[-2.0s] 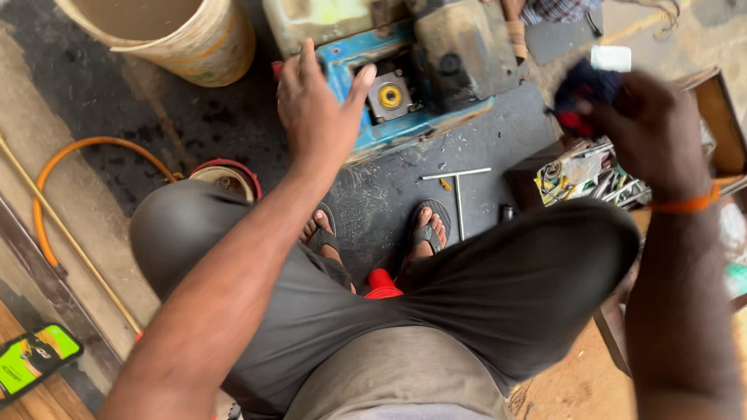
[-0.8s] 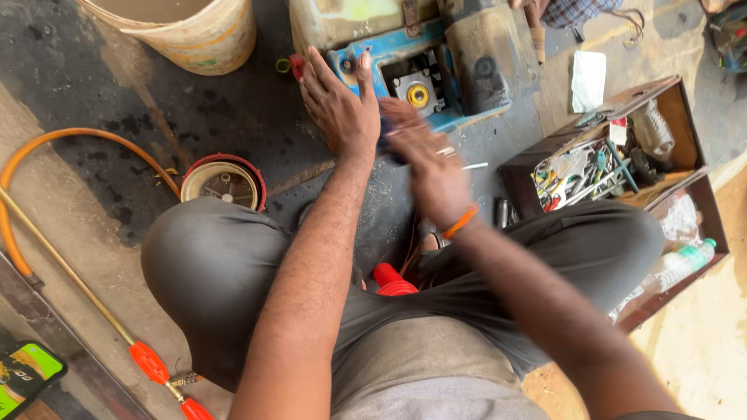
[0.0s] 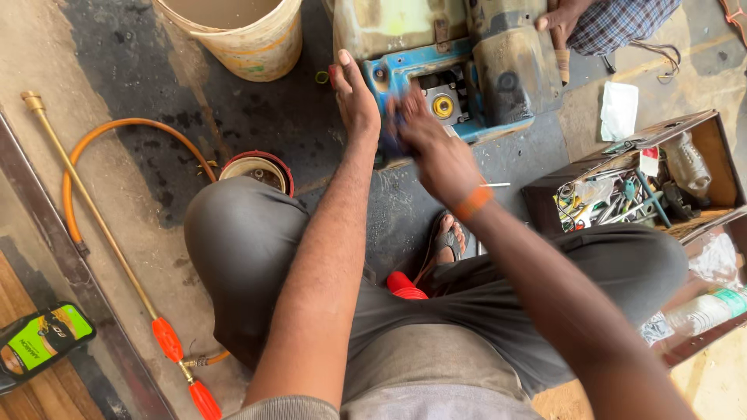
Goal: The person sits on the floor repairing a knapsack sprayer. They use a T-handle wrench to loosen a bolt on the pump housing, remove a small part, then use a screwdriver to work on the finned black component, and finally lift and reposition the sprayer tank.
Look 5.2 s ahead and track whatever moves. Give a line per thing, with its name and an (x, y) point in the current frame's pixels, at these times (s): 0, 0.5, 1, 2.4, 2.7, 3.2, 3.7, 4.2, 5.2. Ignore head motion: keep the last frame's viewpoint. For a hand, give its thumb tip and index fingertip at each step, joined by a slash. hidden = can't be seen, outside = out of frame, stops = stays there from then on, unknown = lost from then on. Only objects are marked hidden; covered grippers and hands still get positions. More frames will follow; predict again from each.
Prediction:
dark blue and red rag: (399, 119) (403, 185) (541, 163) (497, 124) (495, 64) (483, 67) (478, 62) (453, 52) (505, 192)
left hand: (343, 47)/(332, 54) (349, 48)/(342, 52) (357, 50)/(334, 55) (422, 98)/(434, 122) (435, 75)/(429, 94) (464, 86)/(454, 90) (453, 80)/(447, 85) (457, 84)/(446, 85) (434, 113)/(426, 115)
right hand: (421, 145)/(401, 131) (414, 205)/(402, 196) (547, 148)/(541, 152) (493, 142)/(479, 136) (494, 72)/(480, 40) (491, 85)/(482, 45) (482, 102)/(486, 68) (459, 104)/(452, 68) (544, 119)/(528, 129)

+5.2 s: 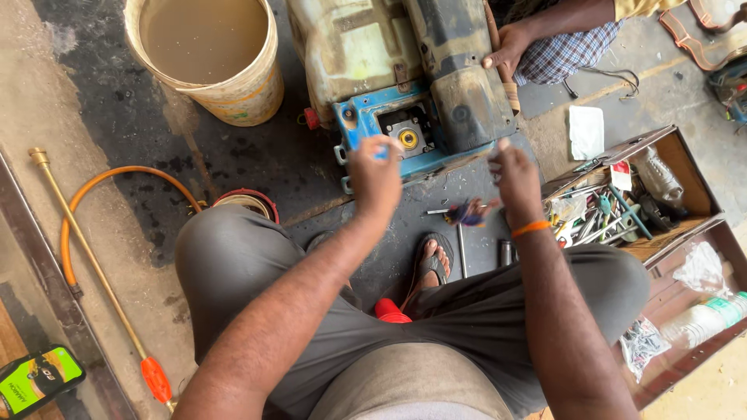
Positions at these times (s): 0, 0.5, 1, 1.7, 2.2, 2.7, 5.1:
white knapsack sprayer tank with blue base: (376, 64) (369, 55) (378, 45) (382, 46) (392, 64) (393, 78) (395, 66)
black ribbed back plate: (461, 68) (441, 36) (405, 84) (404, 87) (415, 117) (429, 168) (423, 119)
left hand: (397, 144)/(391, 146) (325, 116)/(315, 125) (348, 61)/(320, 110) (360, 71)/(326, 117) (378, 121)/(339, 145) (393, 183)/(338, 189) (232, 124)/(226, 127)
right hand: (503, 143)/(493, 154) (453, 120)/(476, 86) (359, 200)/(370, 140) (365, 224)/(375, 149) (390, 268)/(394, 188) outside/(481, 3) unknown

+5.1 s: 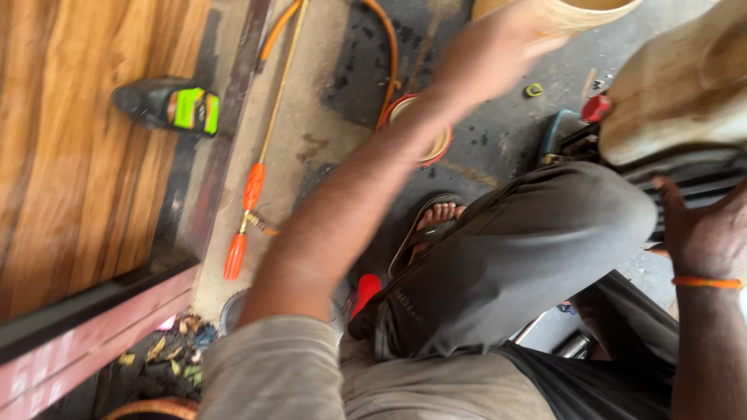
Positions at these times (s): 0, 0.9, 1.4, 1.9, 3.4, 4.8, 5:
small screw with washer: hidden (451, 109) (698, 206) (690, 257) (617, 199) stops
left hand: (562, 53)/(545, 49) (453, 102)/(448, 110) (697, 183)/(674, 199) (629, 209)/(600, 156) (602, 189)/(593, 161) stops

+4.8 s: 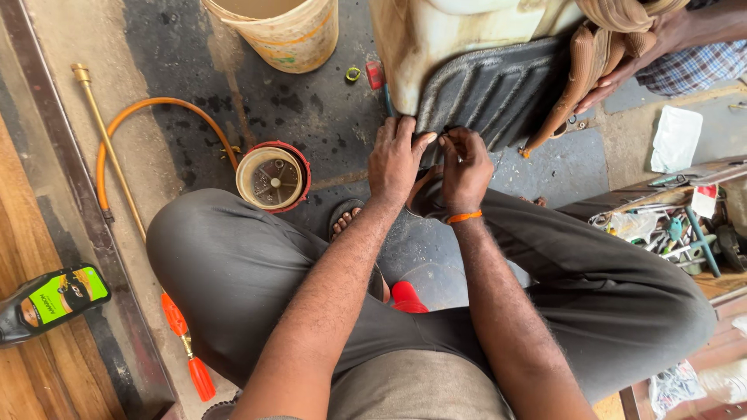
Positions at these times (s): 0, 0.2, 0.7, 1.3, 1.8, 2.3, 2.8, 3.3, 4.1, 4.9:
black and steel screwdriver: hidden hidden hidden hidden hidden hidden hidden (551, 267) (689, 328) (457, 170)
right hand: (444, 140)/(452, 135) (444, 140)/(452, 135) (445, 139)/(453, 136) (444, 141)/(451, 134) (444, 134)/(455, 135) (470, 132)/(465, 135) (658, 340)/(660, 327) (532, 279)/(546, 280) (654, 325)/(665, 321) (448, 183)/(470, 164)

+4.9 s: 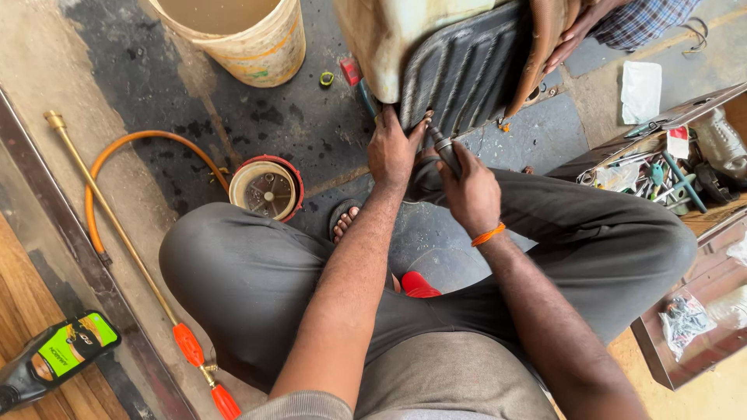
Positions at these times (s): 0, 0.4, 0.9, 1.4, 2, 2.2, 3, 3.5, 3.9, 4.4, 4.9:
right hand: (438, 164)/(456, 142) (441, 162)/(456, 137) (436, 158)/(453, 138) (457, 131)/(442, 137) (441, 145)/(447, 151) (453, 140)/(438, 156) (434, 148)/(440, 157) (438, 145)/(438, 158) (445, 142)/(437, 156) stops

